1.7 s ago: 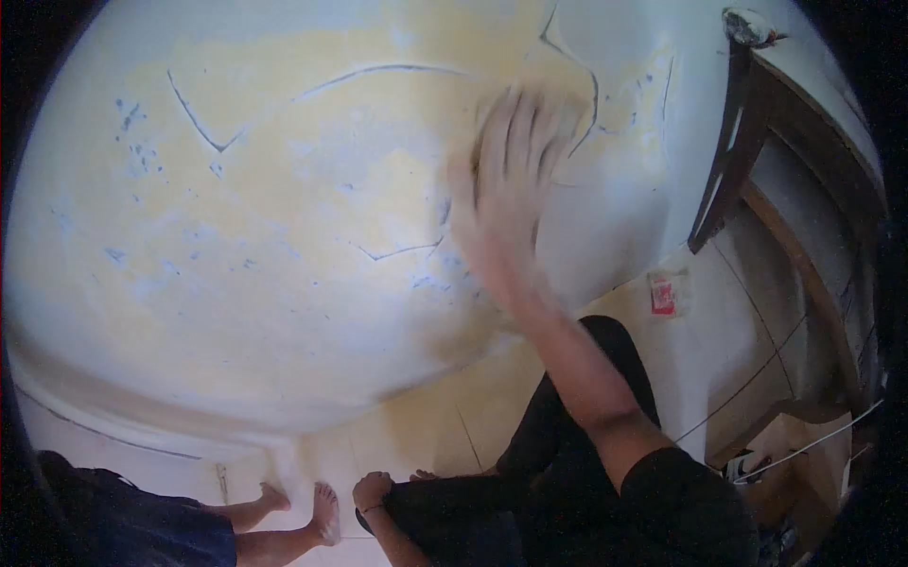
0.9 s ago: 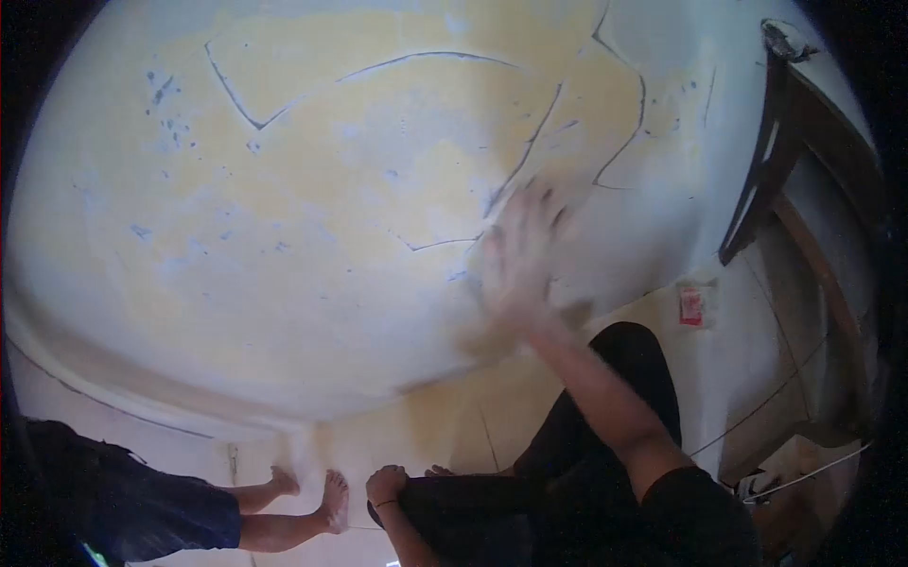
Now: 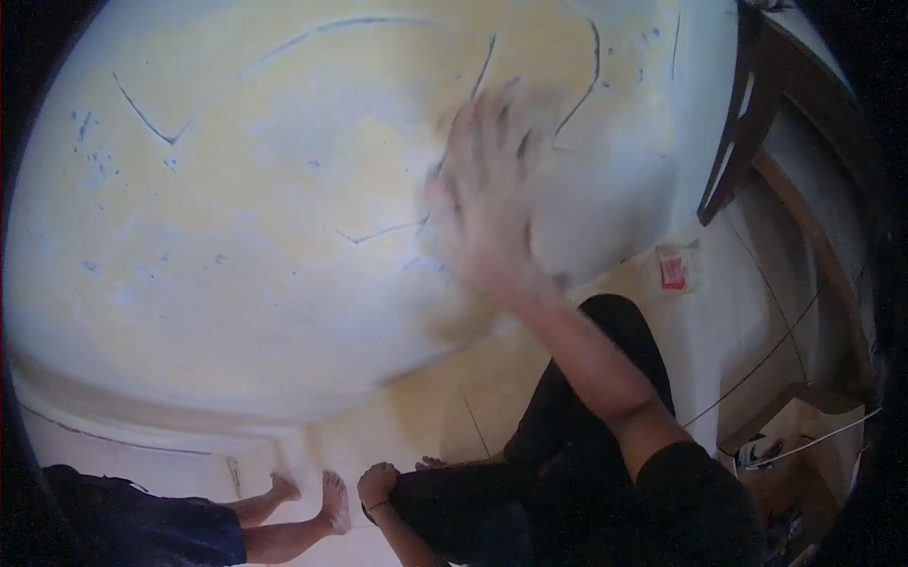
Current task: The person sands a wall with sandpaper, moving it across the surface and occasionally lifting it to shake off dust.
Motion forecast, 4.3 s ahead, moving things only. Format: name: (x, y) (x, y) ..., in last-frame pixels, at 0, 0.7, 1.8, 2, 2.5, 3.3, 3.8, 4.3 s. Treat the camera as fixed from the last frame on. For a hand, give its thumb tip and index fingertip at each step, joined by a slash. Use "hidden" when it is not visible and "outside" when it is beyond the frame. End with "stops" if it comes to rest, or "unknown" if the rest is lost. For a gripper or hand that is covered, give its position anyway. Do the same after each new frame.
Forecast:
red-brown sandpaper sheet with printed backing: (504, 133) (466, 199) (477, 190) (492, 168) (487, 212) (498, 153) (531, 116) (473, 222)
left hand: (391, 474)/(387, 475) (388, 469)/(386, 470) (391, 467)/(388, 469) (390, 467)/(389, 471) (390, 465)/(389, 468) (391, 469)/(392, 471) (390, 461)/(382, 449) (388, 460)/(384, 448)
right hand: (432, 181)/(471, 109) (411, 251)/(433, 185) (422, 241)/(448, 177) (424, 207)/(458, 142) (433, 251)/(455, 192) (426, 200)/(468, 130) (443, 146)/(503, 82) (422, 247)/(440, 187)

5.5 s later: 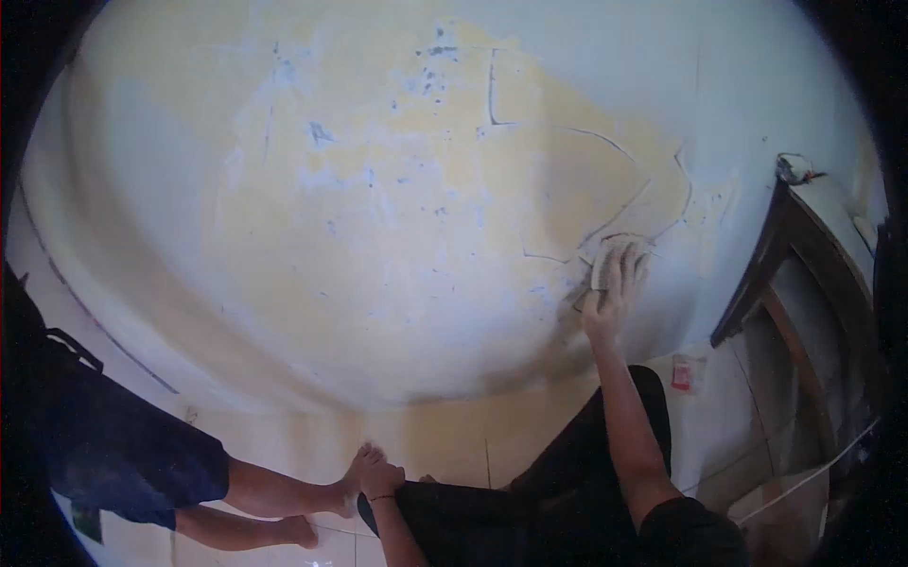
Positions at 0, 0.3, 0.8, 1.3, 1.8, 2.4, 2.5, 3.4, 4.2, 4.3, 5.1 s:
red-brown sandpaper sheet with printed backing: (614, 262) (625, 254) (666, 251) (647, 242) (693, 272) (651, 196) (645, 209) (594, 266) (634, 232) (653, 211) (616, 252)
left hand: (397, 468)/(389, 465) (400, 469)/(390, 466) (393, 467)/(386, 454) (407, 463)/(406, 470) (408, 461)/(413, 466) (408, 466)/(414, 467) (406, 463)/(412, 465) (412, 456)/(417, 461) (409, 459)/(416, 464) stops
right hand: (606, 286)/(622, 248) (611, 284)/(634, 249) (651, 268)/(672, 260) (660, 260)/(663, 243) (675, 285)/(694, 274) (622, 210)/(642, 185) (606, 231)/(635, 199) (562, 266)/(599, 234) (579, 249)/(616, 216) (605, 220)/(647, 195) (570, 260)/(603, 231)

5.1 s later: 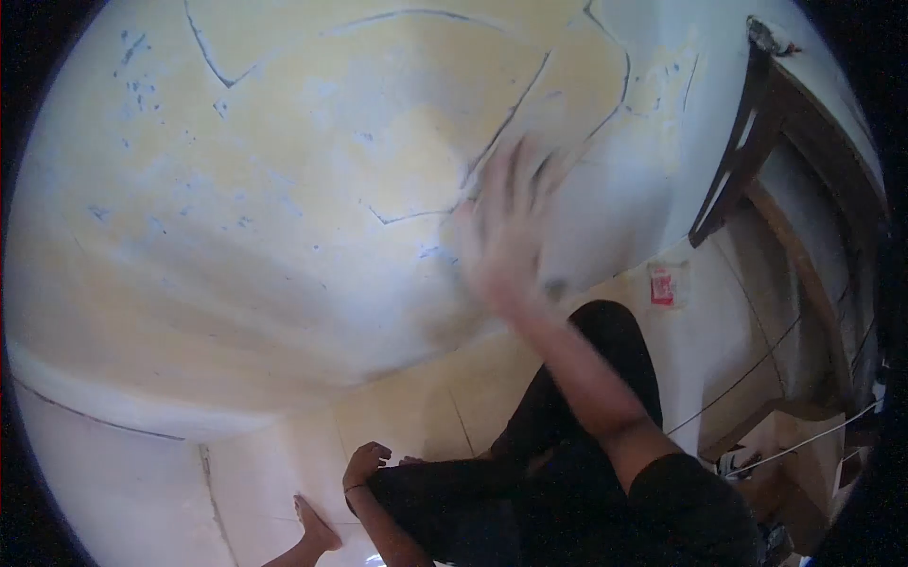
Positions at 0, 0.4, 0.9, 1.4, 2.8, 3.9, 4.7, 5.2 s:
red-brown sandpaper sheet with printed backing: (524, 177) (496, 220) (508, 195) (573, 110) (556, 137) (545, 141) (577, 112) (520, 193)
right hand: (456, 208)/(495, 152) (445, 248)/(468, 196) (454, 231)/(488, 170) (497, 144)/(552, 89) (472, 182)/(518, 123) (478, 171)/(526, 110) (494, 149)/(547, 93) (463, 220)/(501, 166)

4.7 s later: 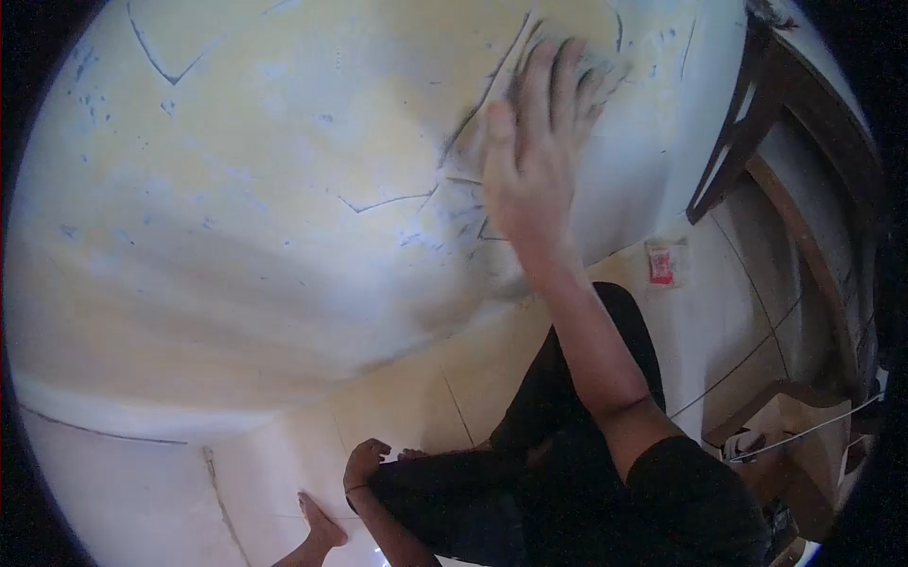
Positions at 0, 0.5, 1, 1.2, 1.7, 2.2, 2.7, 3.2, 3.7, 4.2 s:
red-brown sandpaper sheet with printed backing: (566, 77) (506, 169) (477, 200) (539, 118) (474, 213) (529, 116) (525, 119) (464, 216) (524, 119) (545, 110)
right hand: (474, 121)/(531, 57) (444, 203)/(483, 141) (430, 237)/(455, 177) (467, 144)/(513, 84) (431, 237)/(450, 177) (451, 158)/(504, 88) (445, 157)/(496, 90) (421, 252)/(438, 191) (450, 171)/(493, 102) (466, 145)/(510, 81)

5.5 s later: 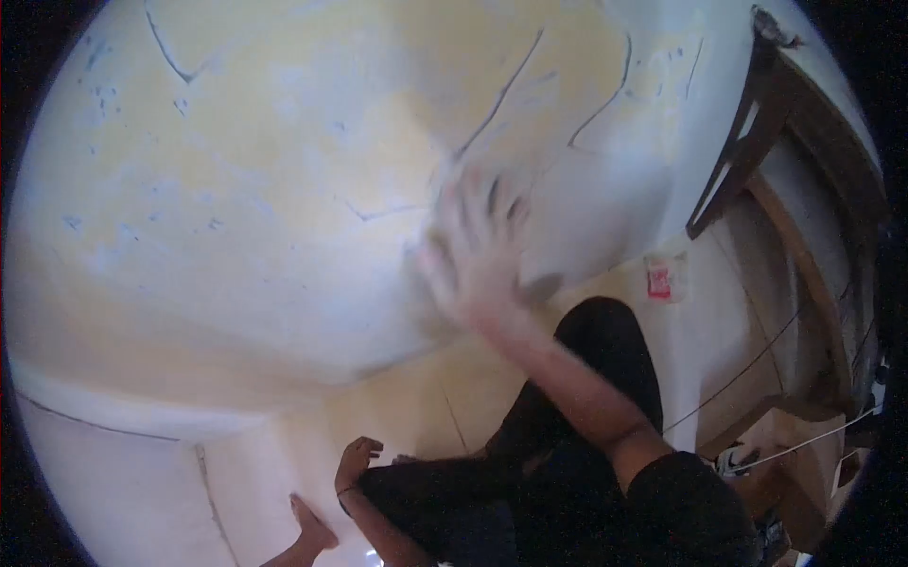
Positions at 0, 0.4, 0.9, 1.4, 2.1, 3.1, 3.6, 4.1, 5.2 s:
red-brown sandpaper sheet with printed backing: (482, 201) (501, 184) (579, 117) (473, 222) (481, 210) (550, 120) (461, 221) (461, 215) (442, 239)
right hand: (428, 250)/(455, 185) (442, 228)/(473, 166) (494, 138)/(557, 84) (428, 244)/(453, 181) (432, 238)/(465, 174) (463, 153)/(519, 90) (418, 258)/(438, 193) (408, 256)/(434, 189) (399, 290)/(414, 232)

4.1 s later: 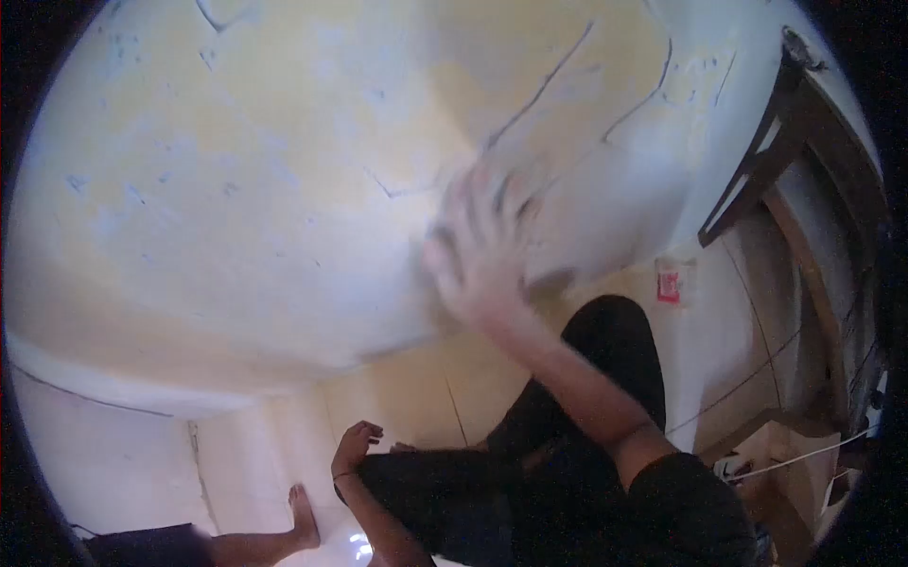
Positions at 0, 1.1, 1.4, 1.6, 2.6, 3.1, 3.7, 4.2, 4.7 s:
red-brown sandpaper sheet with printed backing: (492, 198) (467, 222) (462, 229) (546, 129) (495, 209) (592, 97) (471, 234) (523, 144) (510, 193)
right hand: (433, 236)/(466, 170) (418, 272)/(439, 213) (415, 269)/(430, 207) (453, 188)/(488, 123) (439, 254)/(458, 193) (497, 144)/(544, 78) (424, 283)/(436, 225) (443, 192)/(485, 121) (448, 223)/(474, 166)

